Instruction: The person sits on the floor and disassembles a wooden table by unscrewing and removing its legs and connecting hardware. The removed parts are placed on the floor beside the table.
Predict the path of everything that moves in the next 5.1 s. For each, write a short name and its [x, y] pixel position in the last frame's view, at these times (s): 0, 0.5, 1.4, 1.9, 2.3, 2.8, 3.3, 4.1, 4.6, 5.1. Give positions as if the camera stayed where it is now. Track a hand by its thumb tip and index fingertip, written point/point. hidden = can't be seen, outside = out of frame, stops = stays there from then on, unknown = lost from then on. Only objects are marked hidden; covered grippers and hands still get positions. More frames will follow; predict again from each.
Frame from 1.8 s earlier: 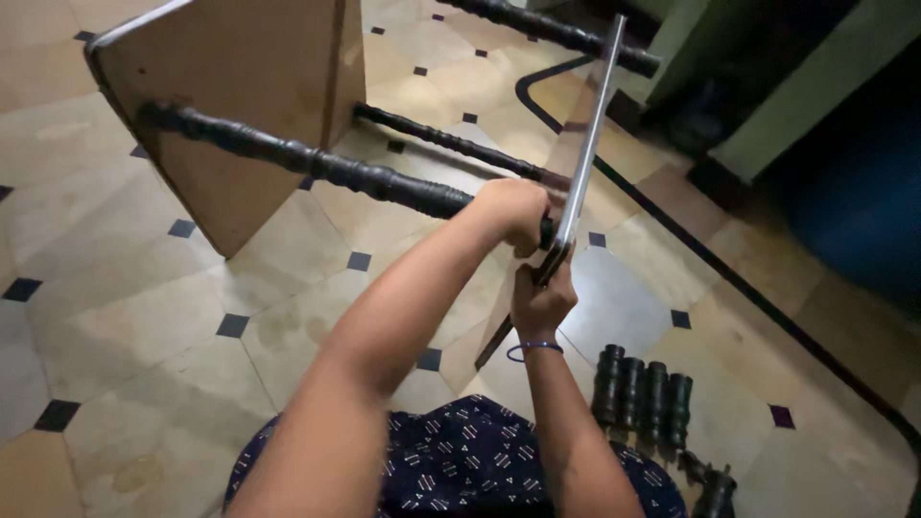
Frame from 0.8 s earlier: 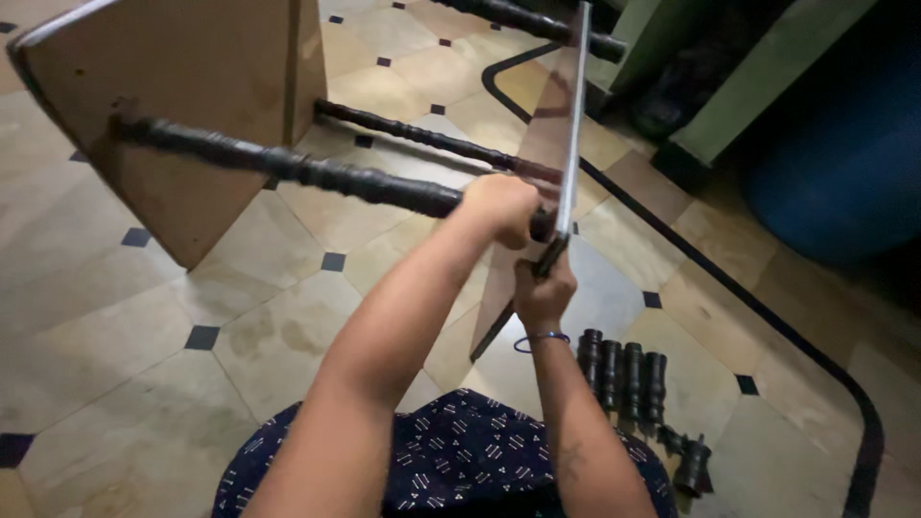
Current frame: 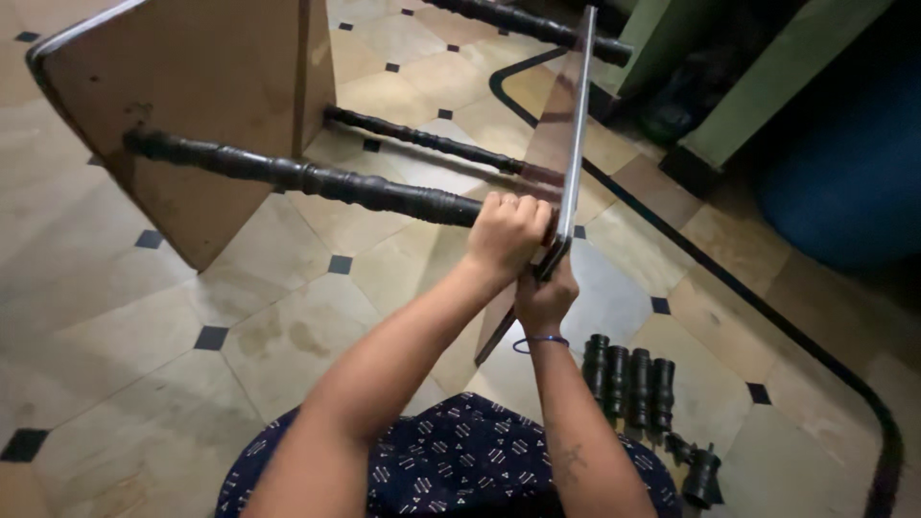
long black turned table leg: [338, 184] [331, 179] [330, 183] [320, 200] [340, 191] [335, 186] [346, 180] [333, 205] [352, 188] [335, 197]
left hand: [538, 211]/[534, 212] [534, 207]/[531, 206] [497, 248]/[511, 234] [495, 253]/[501, 243] [525, 209]/[527, 212] [531, 209]/[530, 209] [528, 211]/[534, 199] [492, 249]/[498, 238] [516, 229]/[522, 217] [525, 217]/[527, 219]
right hand: [525, 257]/[548, 230] [522, 255]/[542, 232] [523, 260]/[555, 227] [521, 262]/[548, 230] [528, 257]/[559, 225] [529, 256]/[566, 221] [531, 253]/[556, 223] [525, 262]/[562, 224] [530, 256]/[567, 223] [530, 262]/[559, 229]

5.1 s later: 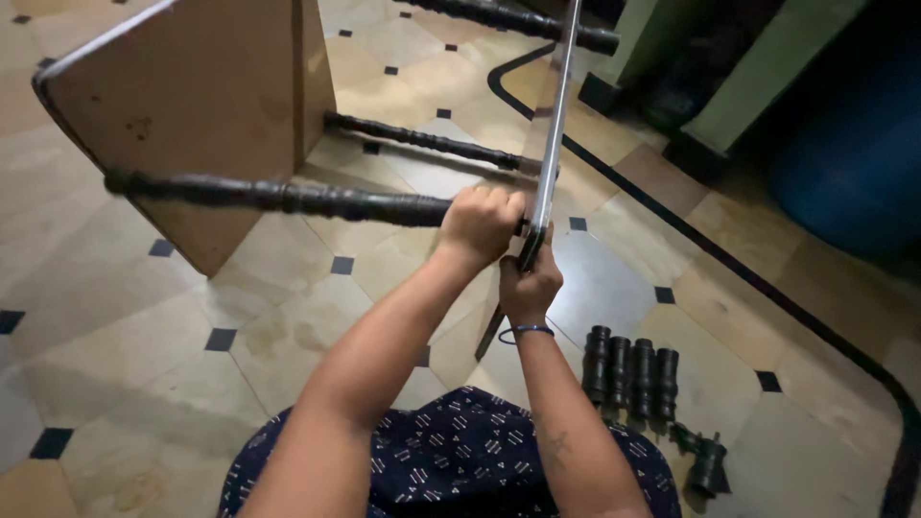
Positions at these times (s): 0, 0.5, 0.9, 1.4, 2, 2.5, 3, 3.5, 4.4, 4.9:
long black turned table leg: [317, 201] [323, 199] [316, 195] [321, 209] [330, 204] [328, 205] [333, 194] [346, 191] [340, 198] [331, 195]
left hand: [505, 209]/[507, 212] [504, 211]/[503, 207] [493, 231]/[497, 211] [494, 238]/[500, 222] [493, 233]/[504, 219] [501, 216]/[507, 208] [494, 235]/[502, 218] [497, 217]/[507, 189] [494, 211]/[504, 196] [486, 217]/[497, 210]
right hand: [514, 255]/[540, 219] [511, 251]/[539, 219] [507, 257]/[537, 221] [511, 250]/[535, 222] [513, 251]/[534, 221] [519, 251]/[558, 215] [518, 252]/[531, 226] [518, 252]/[537, 220] [512, 246]/[540, 216] [509, 239]/[531, 230]

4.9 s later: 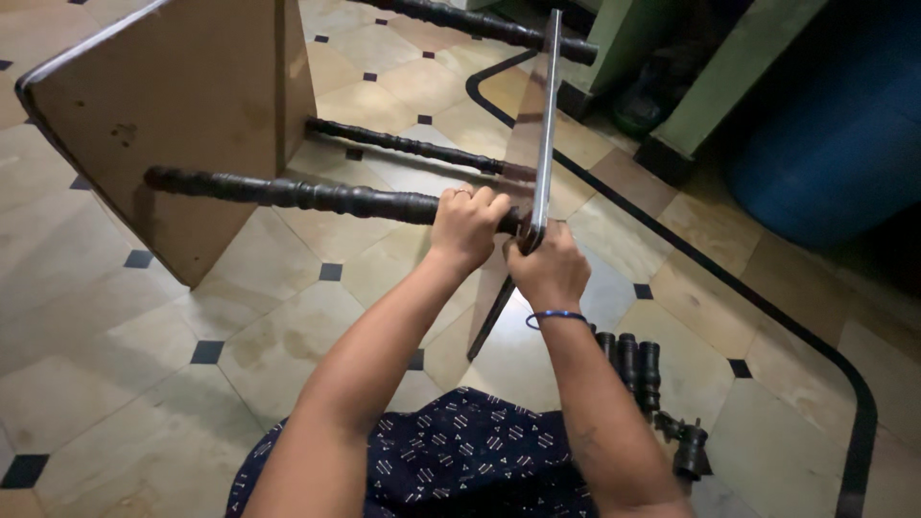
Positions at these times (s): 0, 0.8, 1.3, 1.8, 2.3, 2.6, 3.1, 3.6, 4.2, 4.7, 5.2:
long black turned table leg: [334, 199] [348, 187] [350, 203] [317, 211] [336, 199] [329, 201] [326, 204] [320, 202] [319, 207] [320, 211] [331, 203]
left hand: [487, 219]/[498, 212] [477, 239]/[496, 226] [487, 222]/[490, 202] [459, 245]/[470, 238] [486, 207]/[486, 203] [463, 242]/[474, 233] [477, 217]/[489, 200] [482, 217]/[491, 203] [471, 238]/[487, 221] [479, 250]/[487, 218] [429, 229]/[406, 217]

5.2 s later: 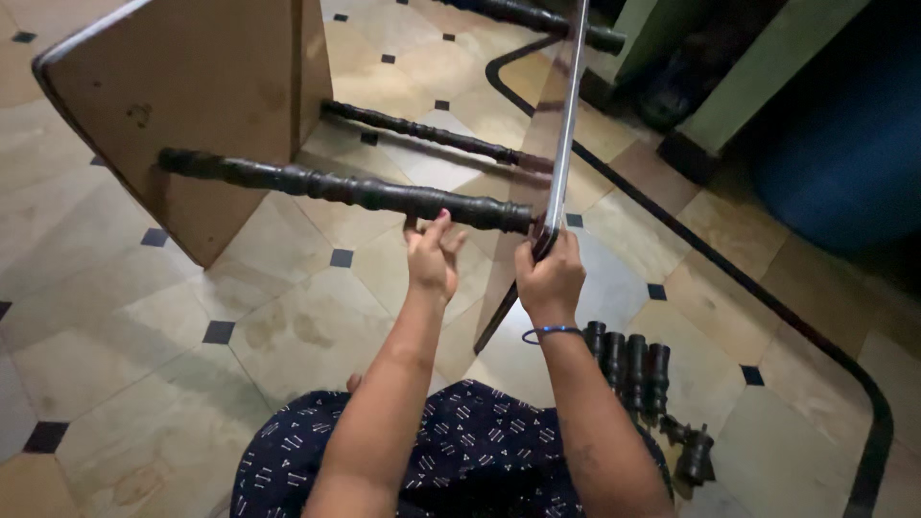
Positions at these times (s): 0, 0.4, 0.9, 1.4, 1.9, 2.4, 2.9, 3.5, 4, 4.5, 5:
long black turned table leg: [345, 189] [348, 182] [352, 176] [353, 177] [359, 187] [372, 183] [408, 207] [389, 258] [390, 264] [386, 260] [360, 263]
small metal bolt: hidden hidden hidden hidden hidden [540, 225] [540, 225] [549, 223] [564, 231] [572, 228] [704, 374]
left hand: [442, 219]/[420, 205] [456, 189]/[435, 194] [461, 198]/[442, 188] [465, 201]/[454, 186] [467, 194]/[470, 191] [475, 190]/[464, 196] [434, 202]/[443, 199] [406, 281]/[421, 282] [409, 296]/[418, 295] [400, 298]/[410, 299] [376, 294]/[378, 300]
right hand: [527, 244]/[539, 228] [527, 244]/[542, 224] [530, 242]/[546, 221] [532, 241]/[547, 224] [530, 245]/[545, 223] [531, 245]/[546, 222] [529, 244]/[545, 224] [539, 243]/[556, 223] [573, 230]/[562, 226] [593, 220]/[580, 228] [699, 375]/[705, 381]

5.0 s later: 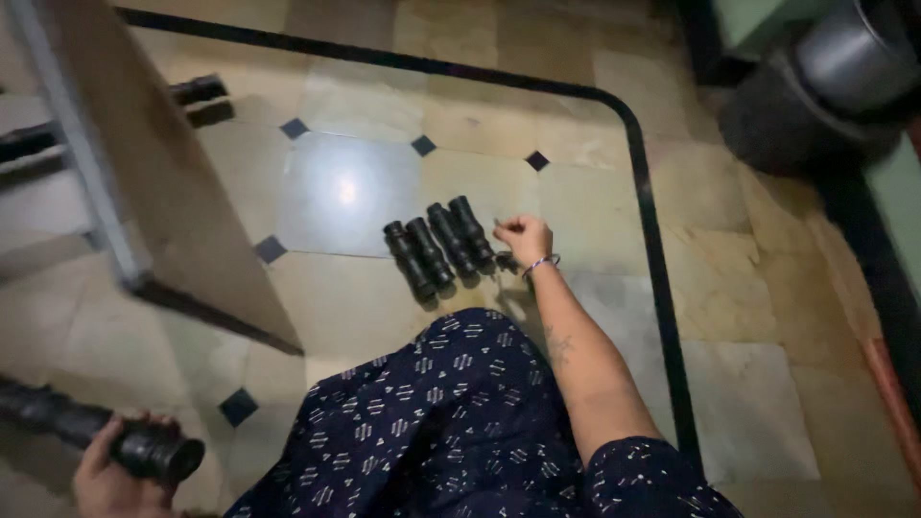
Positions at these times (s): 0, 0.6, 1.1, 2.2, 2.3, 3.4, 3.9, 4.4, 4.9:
long black turned table leg: [50, 413] [80, 399] [60, 395] outside outside outside outside outside outside
short black leg segment: hidden hidden hidden hidden hidden hidden hidden [75, 427] outside
left hand: [115, 422]/[128, 422] [150, 409]/[151, 411] [148, 409]/[153, 405] [47, 498]/[24, 477] [50, 490]/[22, 480] outside outside outside outside
right hand: [495, 229]/[502, 230] [505, 274]/[509, 270] [501, 239]/[506, 238] outside outside/[231, 495] [183, 474]/[178, 423] [186, 475]/[176, 454] [186, 421]/[211, 368] [33, 499]/[34, 402]

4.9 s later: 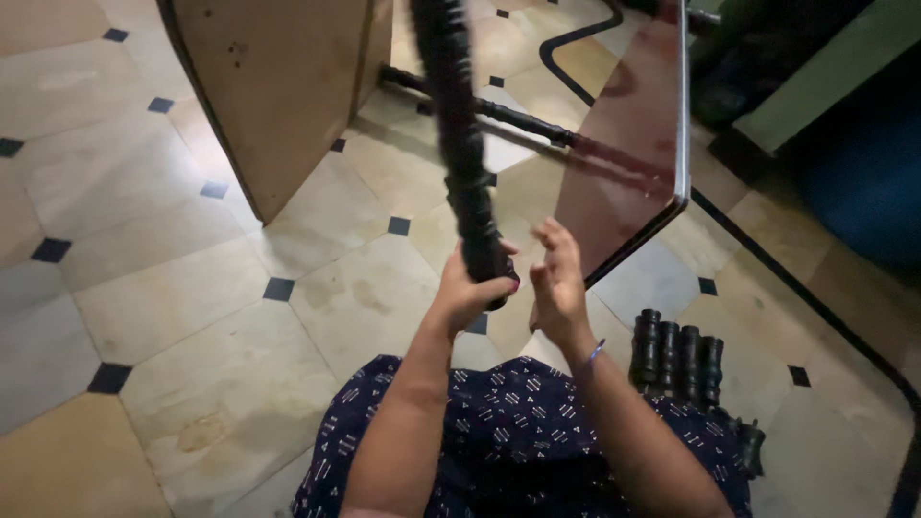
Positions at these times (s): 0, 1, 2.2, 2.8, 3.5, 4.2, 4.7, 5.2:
long black turned table leg: [458, 129] [487, 163] [518, 249] [501, 230] [507, 228] [462, 201] [434, 197] [386, 196]
short black leg segment: [449, 269] [268, 295] [289, 301] [259, 306] [261, 321] stops
left hand: [513, 286]/[505, 248] [278, 332]/[277, 292] [307, 336]/[291, 298] [287, 340]/[246, 310] [455, 210]/[432, 196] [507, 215]/[494, 213] [484, 200]/[470, 198] [429, 191]/[416, 189]
right hand: [535, 265]/[546, 227] [448, 267]/[459, 258] [508, 315]/[519, 316] [493, 291]/[500, 291] [531, 300]/[503, 297] [495, 323]/[510, 294] [501, 303]/[521, 278] [541, 284]/[546, 265]

